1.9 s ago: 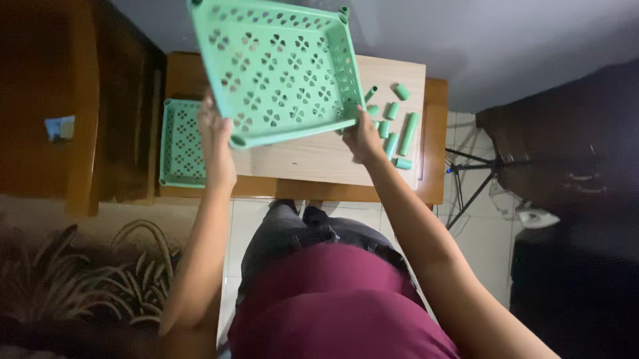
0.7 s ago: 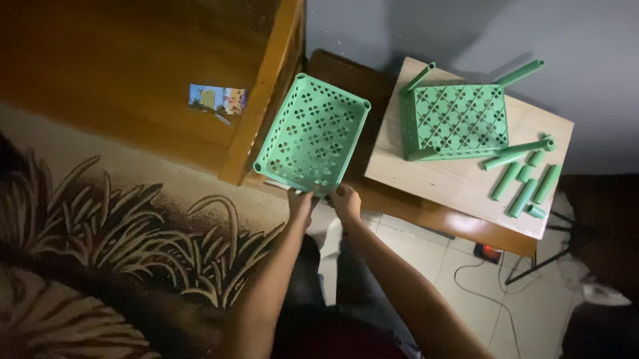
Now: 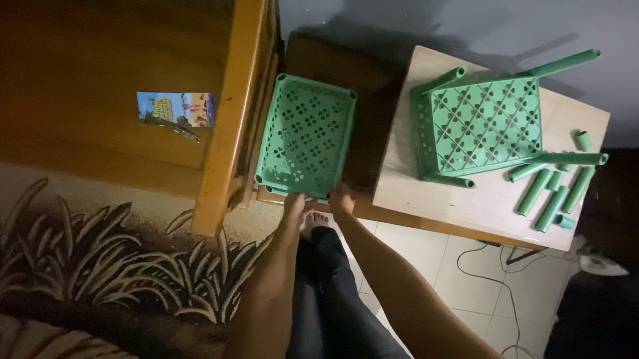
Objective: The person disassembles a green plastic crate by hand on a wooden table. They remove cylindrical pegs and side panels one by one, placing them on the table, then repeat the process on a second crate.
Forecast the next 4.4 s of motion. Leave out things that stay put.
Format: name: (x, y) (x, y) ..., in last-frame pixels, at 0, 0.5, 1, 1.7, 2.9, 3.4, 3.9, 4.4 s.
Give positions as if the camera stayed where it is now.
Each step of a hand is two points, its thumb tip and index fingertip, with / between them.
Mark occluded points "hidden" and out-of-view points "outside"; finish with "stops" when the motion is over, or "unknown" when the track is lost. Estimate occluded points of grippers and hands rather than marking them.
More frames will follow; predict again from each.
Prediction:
green perforated plastic tray: (307, 137) (313, 138) (314, 136) (333, 139) stops
green perforated plastic tray with corner pegs: (481, 128) (481, 128) (481, 128) (481, 128) (494, 116) (463, 146) (475, 124) (451, 103)
long green plastic tube: (571, 159) (571, 159) (571, 159) (571, 159) outside (628, 108) (603, 141) (532, 159)
long green plastic tube: (564, 64) (564, 64) (564, 64) (564, 64) (521, 65) hidden hidden hidden
long green plastic tube: (451, 181) (451, 181) (451, 181) (451, 181) (469, 99) (442, 97) (519, 40) (511, 17)
long green plastic tube: (440, 81) (440, 81) (440, 81) (440, 81) hidden hidden (496, 66) (482, 60)
left hand: (305, 188)/(305, 184) (301, 185)/(306, 187) (299, 183)/(307, 186) (308, 178)/(315, 176) (431, 65)/(429, 78) (413, 55)/(417, 72) (463, 84)/(421, 86) (490, 160)/(474, 159)
right hand: (330, 191)/(335, 187) (331, 194)/(337, 193) (333, 185)/(334, 186) (354, 201)/(352, 195) (571, 105)/(557, 95) (578, 143)/(555, 123) (567, 140)/(551, 141) (535, 136)/(519, 146)

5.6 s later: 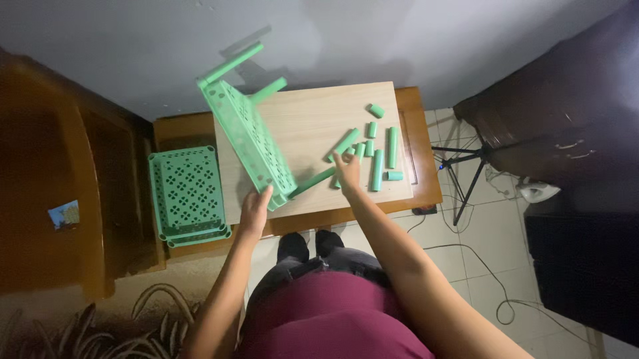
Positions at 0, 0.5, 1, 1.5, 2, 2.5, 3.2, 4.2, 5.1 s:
green perforated plastic tray with corner pegs: (250, 140) (258, 142) (262, 119) (252, 121) (246, 112) (247, 110) (238, 109) (228, 138) (242, 112)
long green plastic tube: (315, 182) (333, 161) (327, 147) (322, 142) (315, 136) (318, 133) (313, 128) (328, 156) hidden
long green plastic tube: (233, 63) (209, 76) (266, 70) (245, 81) (247, 79) (244, 73) (239, 65) (258, 87) (323, 151)
long green plastic tube: (268, 90) (276, 101) (304, 131) (293, 134) (294, 133) (291, 128) (295, 116) (305, 142) hidden
left hand: (269, 186)/(274, 180) (240, 156)/(256, 151) (303, 161)/(292, 145) (302, 159)/(291, 151) (286, 141)/(287, 144) (285, 139)/(286, 140) (269, 147)/(274, 147) (222, 166)/(229, 158) (299, 164)/(291, 165)
right hand: (334, 151)/(346, 152) (329, 145)/(329, 159) (326, 132)/(317, 146) (329, 115)/(327, 134) (339, 105)/(323, 127) (341, 101)/(326, 122) (339, 105)/(329, 116) (338, 145)/(346, 146) (329, 126)/(324, 142)

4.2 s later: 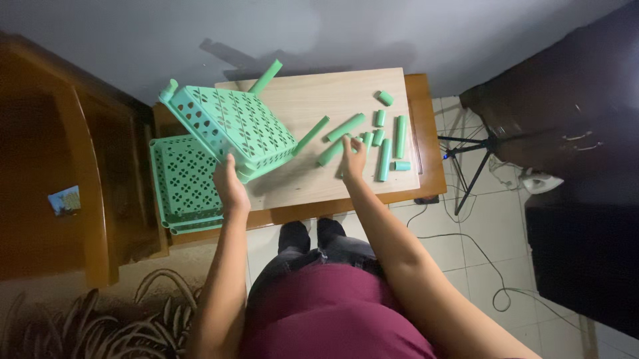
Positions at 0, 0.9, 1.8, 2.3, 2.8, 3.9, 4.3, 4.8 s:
green perforated plastic tray with corner pegs: (235, 130) (249, 101) (248, 124) (259, 125) (253, 115) (251, 112) (290, 119) (276, 144)
long green plastic tube: (266, 77) (331, 144) (366, 156) (366, 158) stops
long green plastic tube: (312, 135) hidden (320, 171) (330, 162) (319, 136) (371, 157) (373, 155) (376, 153)
left hand: (227, 158)/(234, 150) (306, 158)/(298, 159) (244, 161)/(253, 164) (221, 139)/(231, 137) (274, 137)/(278, 146) (258, 162)/(263, 162) (273, 190)/(271, 185) (261, 205)/(259, 178)
right hand: (344, 137)/(352, 138) (337, 118)/(331, 135) (358, 153)/(358, 150) (360, 139)/(332, 137) (336, 99)/(334, 123) (366, 155)/(372, 150) (374, 133)/(355, 132) (320, 174)/(325, 152)

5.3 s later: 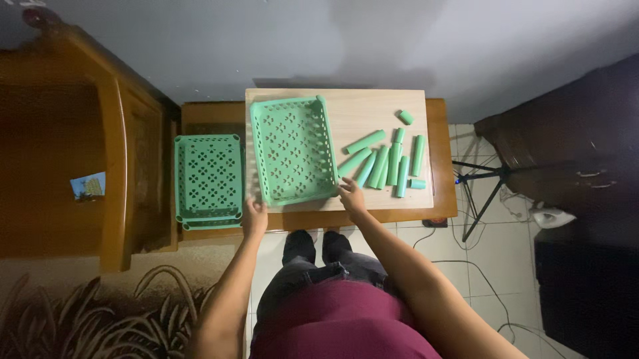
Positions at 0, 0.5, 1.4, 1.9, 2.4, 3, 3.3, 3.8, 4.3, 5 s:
green perforated plastic tray with corner pegs: (295, 151) (297, 149) (306, 127) (315, 127) (303, 139) (304, 144) (311, 129) (283, 130) (282, 153) (294, 143)
left hand: (266, 201)/(254, 195) (269, 200)/(265, 196) (282, 189)/(278, 185) (284, 166)/(286, 169) (271, 188)/(265, 183) (273, 189)/(263, 185) (285, 180)/(283, 179) (289, 162)/(278, 158) (247, 187)/(244, 176) (275, 174)/(261, 165)
right hand: (337, 185)/(342, 177) (340, 186)/(341, 183) (346, 174)/(349, 165) (346, 176)/(351, 166) (337, 188)/(345, 178) (339, 191)/(344, 187) (347, 175)/(356, 170) (293, 196)/(306, 181) (318, 206)/(336, 189) (340, 207)/(350, 182)

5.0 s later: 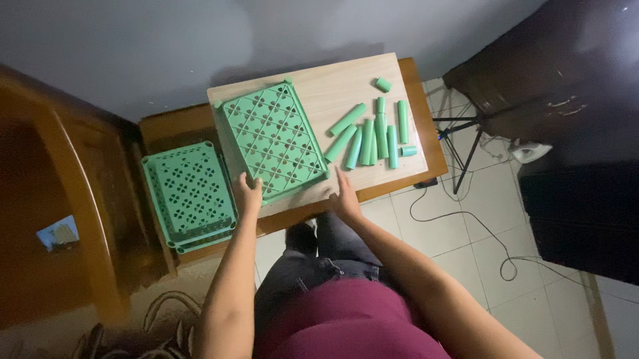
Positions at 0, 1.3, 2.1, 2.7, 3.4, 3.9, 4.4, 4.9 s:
green perforated plastic tray with corner pegs: (273, 141) (265, 142) (265, 142) (284, 139) (283, 136) (281, 138) (281, 142) (285, 137)
long green plastic tube: (381, 138) (379, 127) (356, 169) (348, 173) (344, 171) (341, 172) stops
left hand: (260, 178)/(244, 172) (273, 160)/(261, 151) (321, 171)/(326, 165) (295, 186)/(273, 155) (295, 186)/(273, 157) (292, 188)/(271, 159) (291, 192)/(268, 161) (291, 191)/(252, 170)
right hand: (334, 197)/(338, 170) (376, 134)/(376, 132) (358, 162)/(354, 161) (342, 166)/(344, 170) (337, 169)/(340, 170) (332, 171)/(333, 173) (344, 168)/(336, 181) (369, 146)/(378, 142)

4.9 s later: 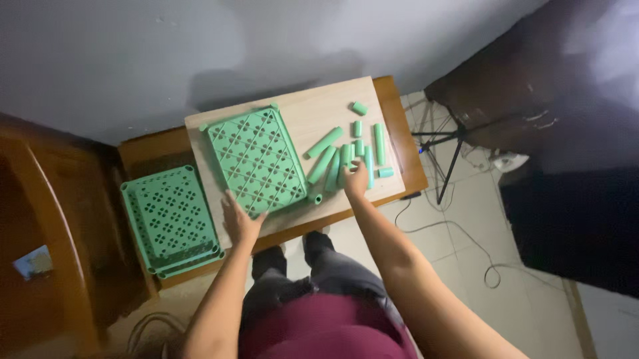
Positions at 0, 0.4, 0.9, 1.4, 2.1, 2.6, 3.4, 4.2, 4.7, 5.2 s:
long green plastic tube: (344, 164) (343, 168) (327, 184) (270, 210) (232, 224) (235, 218) (235, 217) (249, 213) (251, 212) (242, 228)
left hand: (266, 213)/(226, 192) (246, 221)/(222, 205) (299, 191)/(284, 171) (283, 195)/(278, 177) (233, 210)/(235, 203) (252, 214)/(250, 213) (250, 213)/(250, 212) (241, 215)/(248, 210) (252, 206)/(255, 205) (260, 199)/(229, 193)
right hand: (343, 165)/(353, 161) (338, 164)/(348, 161) (322, 179)/(325, 167) (315, 180)/(311, 174) (265, 211)/(272, 203) (267, 209)/(273, 208) (257, 213)/(260, 210) (259, 221)/(262, 219) (257, 222)/(255, 219) (323, 195)/(332, 182)

